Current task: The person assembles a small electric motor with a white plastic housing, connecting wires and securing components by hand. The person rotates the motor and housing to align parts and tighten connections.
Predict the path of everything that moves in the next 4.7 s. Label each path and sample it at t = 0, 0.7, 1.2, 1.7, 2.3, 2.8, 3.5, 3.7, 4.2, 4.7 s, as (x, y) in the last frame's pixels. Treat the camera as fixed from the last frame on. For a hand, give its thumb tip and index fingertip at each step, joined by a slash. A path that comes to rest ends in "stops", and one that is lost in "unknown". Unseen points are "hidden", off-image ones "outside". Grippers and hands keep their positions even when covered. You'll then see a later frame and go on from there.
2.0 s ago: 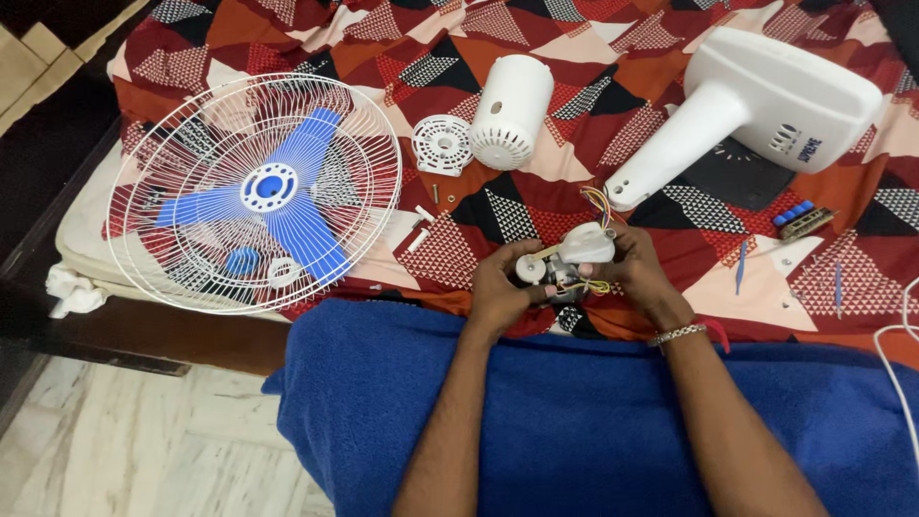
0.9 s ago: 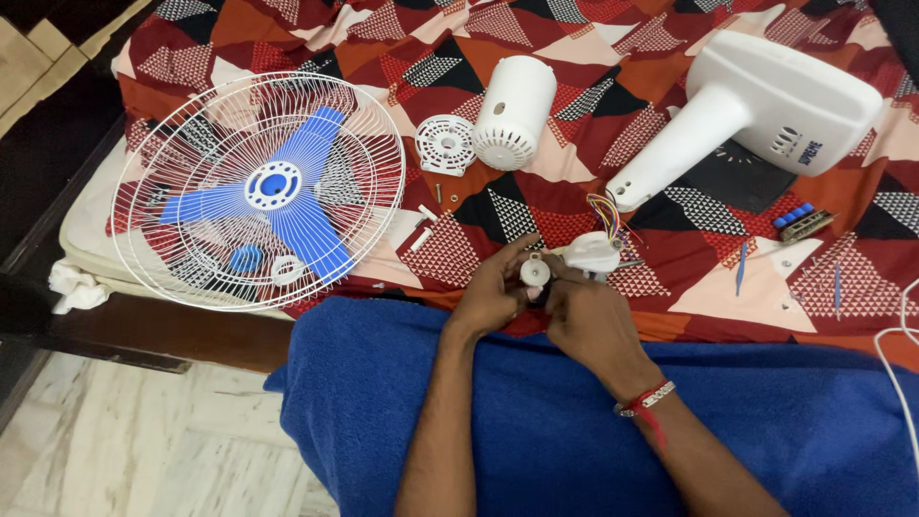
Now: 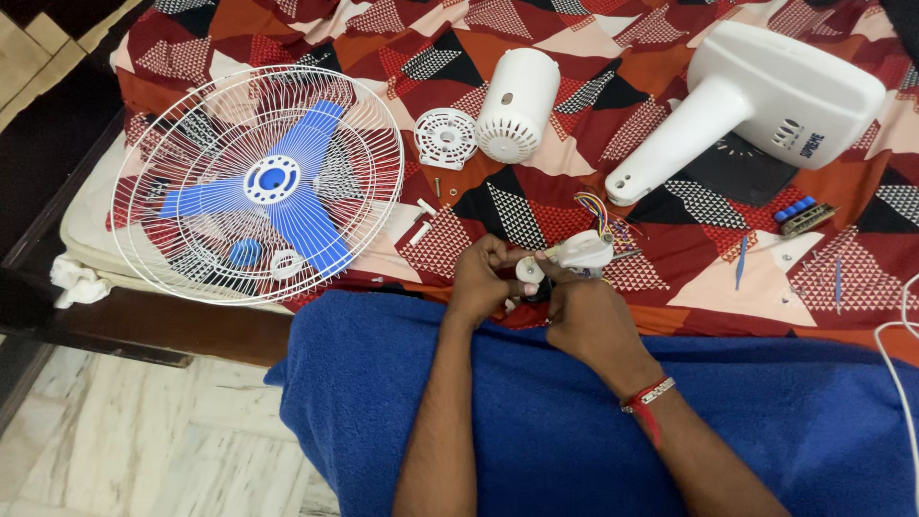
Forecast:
left hand: (532, 285)/(503, 260) (515, 274)/(514, 249) (515, 260)/(507, 240) (514, 265)/(510, 237) (522, 286)/(510, 250) (514, 286)/(514, 246) (522, 285)/(502, 256) (523, 287)/(509, 252) (511, 271)/(506, 241) (514, 264)/(507, 240)
right hand: (556, 320)/(544, 298) (544, 335)/(537, 265) (537, 327)/(529, 269) (603, 278)/(587, 276) (550, 334)/(544, 288) (533, 340)/(537, 322) (544, 339)/(543, 316) (541, 341)/(542, 320) (539, 340)/(542, 319) (574, 293)/(564, 296)

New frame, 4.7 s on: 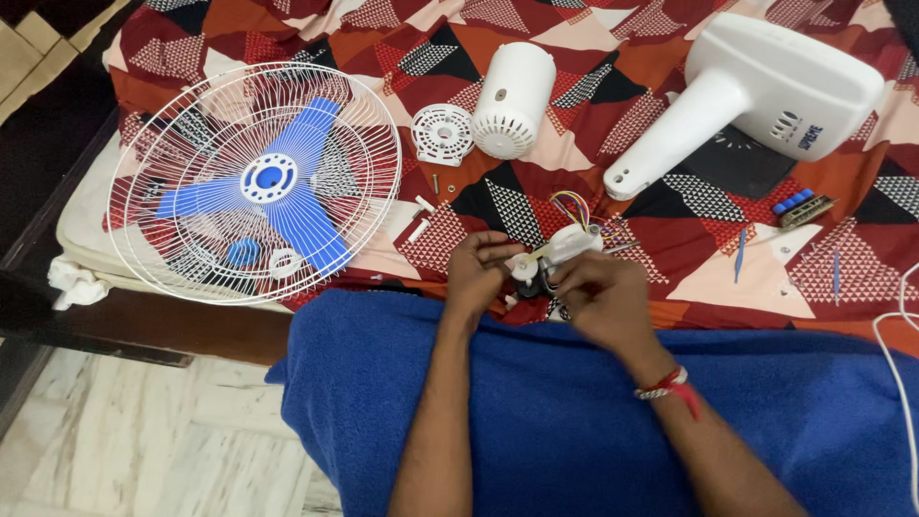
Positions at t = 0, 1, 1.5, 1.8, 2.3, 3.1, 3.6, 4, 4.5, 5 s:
fan motor with white housing and wires: (557, 257) (561, 263) (568, 272) (582, 275) (590, 268) (574, 265) (563, 263) (562, 267) (565, 265) (572, 265)
small metal screw: (785, 248) (785, 248) (785, 248) (785, 248) (785, 248) (785, 248) (785, 248) (785, 248) (687, 258) (591, 267)
left hand: (511, 260)/(504, 236) (517, 262)/(511, 244) (530, 269)/(525, 248) (542, 274)/(532, 253) (550, 270)/(524, 253) (528, 267)/(513, 254) (518, 266)/(514, 245) (517, 271)/(517, 254) (519, 269)/(517, 252) (523, 264)/(517, 253)
right hand: (572, 288)/(562, 292) (596, 254)/(595, 229) (616, 264)/(608, 245) (649, 261)/(613, 243) (646, 244)/(624, 235) (638, 225)/(622, 224) (729, 236)/(728, 229) (831, 242)/(834, 229) (806, 237)/(806, 225) (628, 263)/(622, 256)

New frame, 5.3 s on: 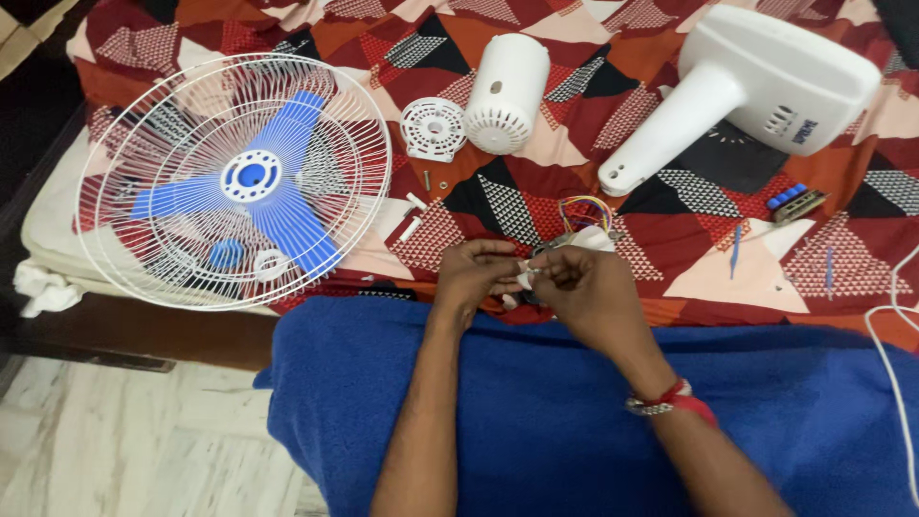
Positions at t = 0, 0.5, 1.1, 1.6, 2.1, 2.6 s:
left hand: (518, 261)/(513, 248) (527, 263)/(521, 247) (536, 263)/(527, 248) stops
right hand: (533, 281)/(532, 269) (552, 288)/(551, 268) (552, 275)/(573, 235) (556, 274)/(566, 259) (554, 277)/(623, 220) (562, 277)/(613, 217)

